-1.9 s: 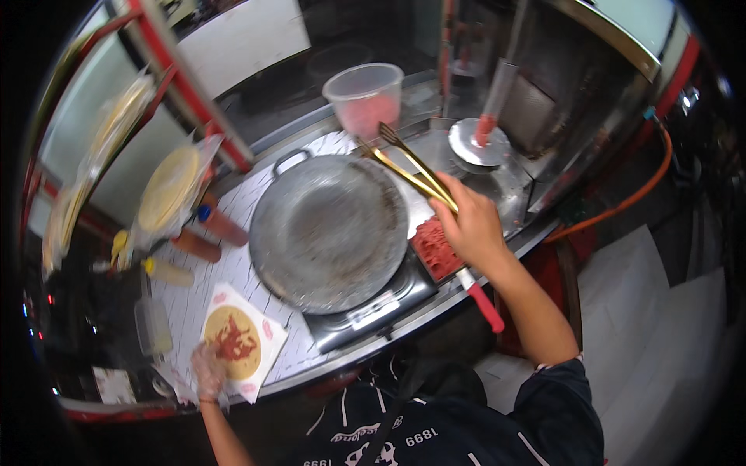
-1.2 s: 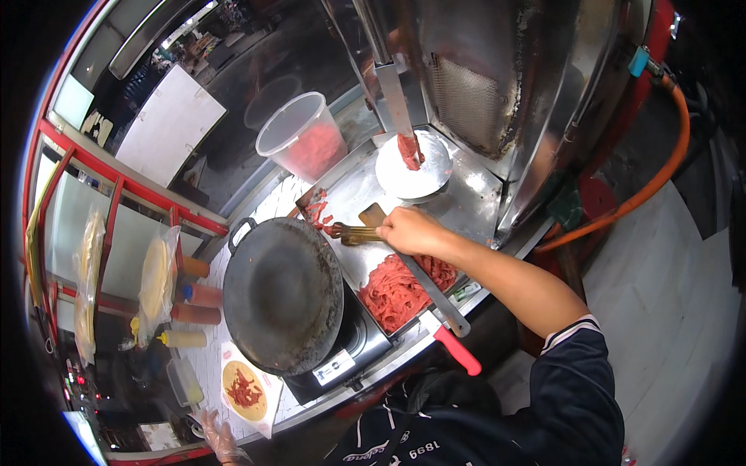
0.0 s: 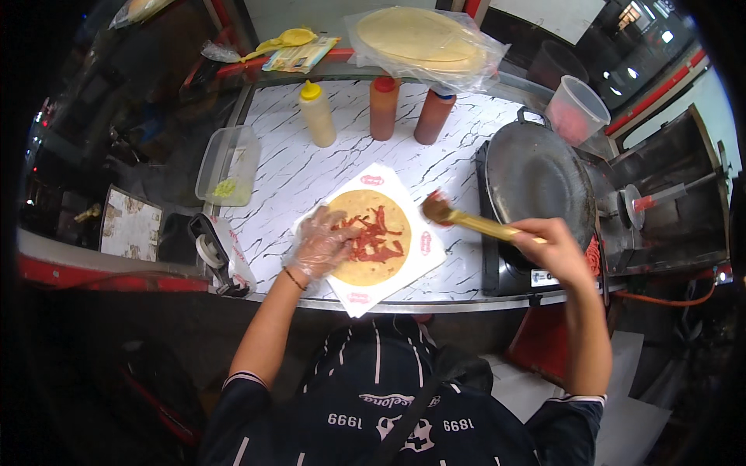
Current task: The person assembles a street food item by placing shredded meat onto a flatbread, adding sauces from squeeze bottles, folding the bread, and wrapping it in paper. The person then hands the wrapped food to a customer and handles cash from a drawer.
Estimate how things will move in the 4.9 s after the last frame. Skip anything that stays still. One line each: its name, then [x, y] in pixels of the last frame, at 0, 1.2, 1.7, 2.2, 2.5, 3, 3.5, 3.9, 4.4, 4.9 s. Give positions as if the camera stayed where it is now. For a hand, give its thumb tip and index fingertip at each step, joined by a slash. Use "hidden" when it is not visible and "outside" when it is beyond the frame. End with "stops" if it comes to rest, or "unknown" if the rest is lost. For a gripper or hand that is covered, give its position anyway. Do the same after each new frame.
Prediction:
gold metal tongs: [484, 226] [458, 33] [424, 39] stops
blue-capped sauce bottle: [435, 115] [435, 115] [435, 115] [400, 187] [403, 178] [431, 199] [421, 133] [430, 111] stops
red-capped sauce bottle: [384, 108] [384, 108] [384, 108] [384, 108] [384, 108] [384, 108] [384, 108] [384, 108] [383, 163] [432, 210]
portion of shredded red meat: [436, 209] [358, 239] stops
left hand: [346, 245]/[351, 234] [312, 242]/[325, 233] [260, 366]/[270, 367] [278, 387]/[278, 384] [262, 353]/[262, 351] [272, 358]/[272, 355] [259, 330]/[259, 332] [261, 353]/[263, 354] [260, 347]/[264, 349] [275, 330]/[276, 329]
right hand: [515, 240]/[507, 235] [475, 54]/[493, 42] [431, 147]/[459, 135] [450, 209]/[499, 147] [433, 171]/[465, 135] [477, 189]/[499, 165] [450, 124]/[433, 123] [422, 132]/[424, 131] [396, 196]/[423, 154] [426, 215]/[449, 182]

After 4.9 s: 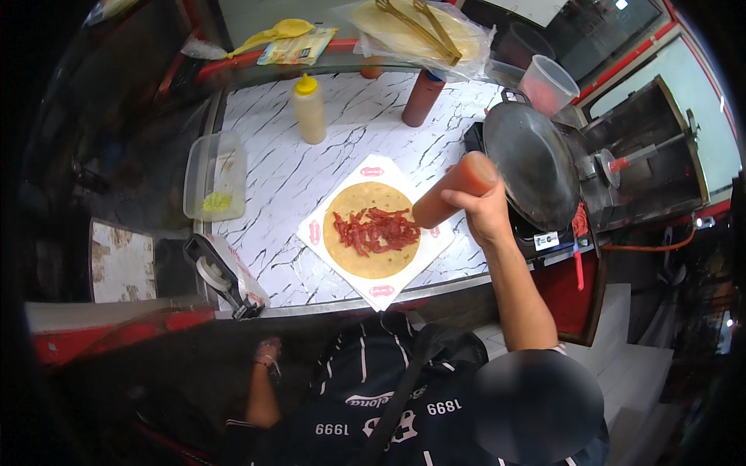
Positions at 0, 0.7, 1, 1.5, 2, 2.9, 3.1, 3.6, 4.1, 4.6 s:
red-capped sauce bottle: [452, 191] [471, 200] [452, 206] [426, 192] [401, 178] [363, 113] [363, 90] stops
yellow-capped mayonnaise bottle: [309, 111] [309, 111] [309, 111] [309, 111] [309, 111] [309, 111] [309, 111] [301, 103] [452, 136] [484, 177]
left hand: [279, 345]/[279, 343] [275, 354]/[277, 353] [273, 351]/[275, 346] [277, 367]/[276, 364] [279, 370]/[278, 367] [276, 329]/[273, 331] [277, 337]/[274, 338] [298, 382]/[295, 381] [276, 378]/[274, 373] [279, 362]/[281, 358]
right hand: [442, 198]/[457, 164] [470, 203]/[488, 175] [455, 203]/[472, 178] [425, 196]/[440, 164] [398, 184]/[417, 154] [367, 95]/[354, 96] [366, 85]/[357, 80] [300, 130]/[315, 100] [452, 141]/[458, 103] [476, 197]/[484, 153]

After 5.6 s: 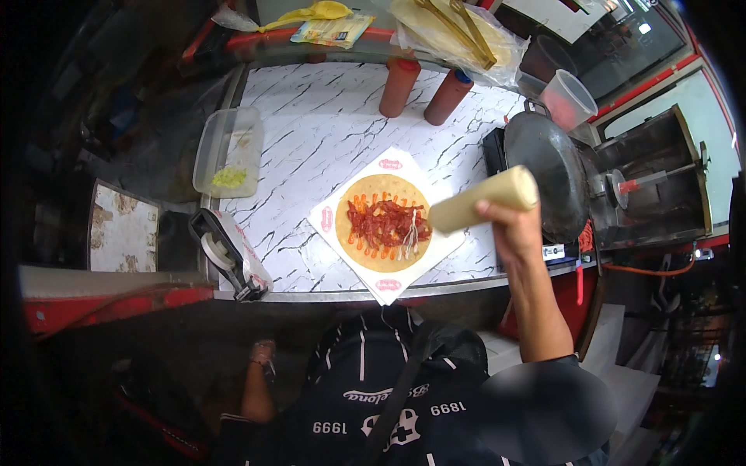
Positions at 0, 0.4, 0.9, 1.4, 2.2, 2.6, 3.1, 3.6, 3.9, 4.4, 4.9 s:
yellow-capped mayonnaise bottle: [481, 202] [462, 208] [456, 192] [437, 166] [449, 202] [484, 209] [376, 143] [347, 95] stops
left hand: [274, 349]/[274, 348] [272, 340]/[272, 343] [267, 348]/[268, 348] [270, 346]/[272, 352] [270, 350]/[269, 347] [271, 334]/[273, 329] [263, 335]/[267, 335] [270, 349]/[278, 347] [302, 250]/[306, 243] [337, 224]/[333, 220] [346, 227]/[343, 220]
right hand: [481, 206]/[493, 181] [460, 204]/[473, 178] [439, 197]/[448, 173] [400, 177]/[412, 149] [451, 205]/[462, 182] [469, 216]/[483, 193] [372, 121]/[379, 119] [361, 87]/[346, 87] [386, 130]/[381, 125] [455, 236]/[459, 226] [453, 235]/[457, 226]

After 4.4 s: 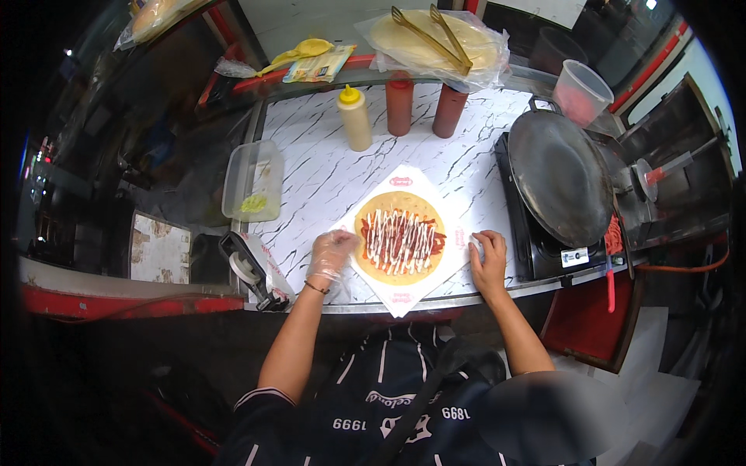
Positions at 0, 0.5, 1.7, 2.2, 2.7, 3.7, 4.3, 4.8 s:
round flatbread: [399, 238] [401, 229] [407, 237] [408, 259] [398, 257] hidden hidden hidden
printed white wrapping paper: [400, 240] [400, 240] [400, 240] [400, 239] [399, 237] [402, 231] [406, 221] [398, 227]
left hand: [356, 240]/[353, 237] [365, 242]/[362, 236] [385, 249]/[394, 230] [382, 274]/[391, 259] [375, 275]/[385, 268] [385, 246]/[387, 231] [381, 227]/[379, 222] [340, 217]/[344, 224]
right hand: [472, 246]/[476, 235] [470, 245]/[473, 235] [422, 299]/[411, 284] [411, 315]/[405, 306] [417, 278]/[414, 268] [410, 233]/[414, 217] [406, 238]/[401, 217] [395, 232]/[364, 221]

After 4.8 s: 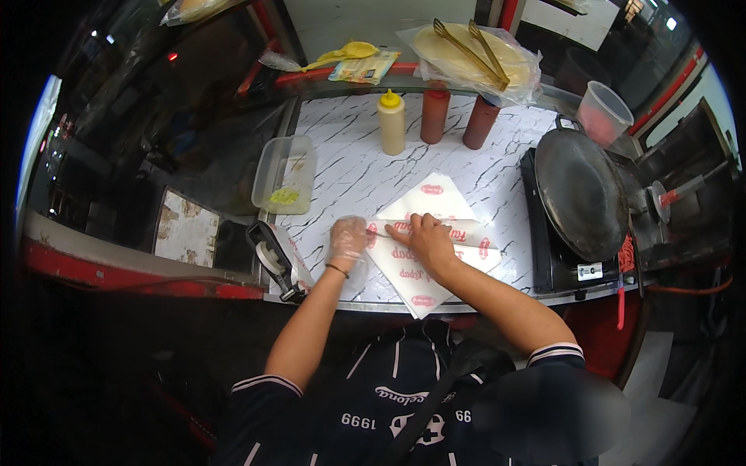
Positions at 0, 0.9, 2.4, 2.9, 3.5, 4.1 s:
printed white wrapping paper: [422, 233] [426, 221] [433, 184] [421, 228] [336, 271] [288, 274]
left hand: [367, 218]/[370, 227] [396, 208]/[397, 202] [427, 195]/[430, 173] [439, 272]/[439, 244] [356, 312]/[351, 301] [290, 300]/[293, 290]
right hand: [419, 237]/[390, 224] [427, 230]/[422, 219] [477, 280]/[475, 259] [454, 265]/[462, 245] [339, 285]/[343, 270] [322, 295]/[325, 295]

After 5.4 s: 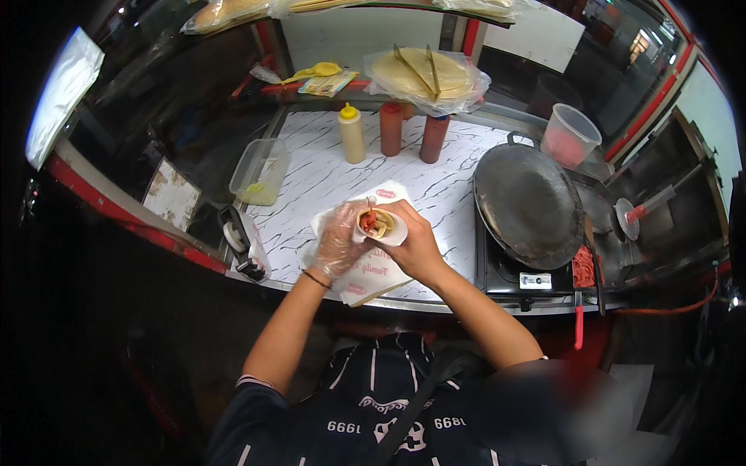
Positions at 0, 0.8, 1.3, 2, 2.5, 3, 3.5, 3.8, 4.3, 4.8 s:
printed white wrapping paper: [378, 230] [367, 245] [372, 243] [383, 244] [382, 244] [381, 242] [376, 242] [374, 238] [365, 251] [363, 247]
left hand: [375, 239]/[370, 207] [345, 268]/[338, 270] [352, 266]/[342, 271] [382, 301]/[383, 270] [378, 303]/[383, 275] [374, 305]/[380, 273] [374, 301]/[380, 270] [369, 297]/[375, 259] [391, 303]/[397, 265] [354, 236]/[347, 207]
right hand: [373, 240]/[375, 212] [377, 276]/[379, 277] [370, 263]/[375, 245] [273, 266]/[274, 256] [270, 280]/[272, 279] [371, 270]/[376, 262] [376, 237]/[389, 232] [381, 239]/[381, 244] [362, 217]/[362, 224] [361, 216]/[364, 223]

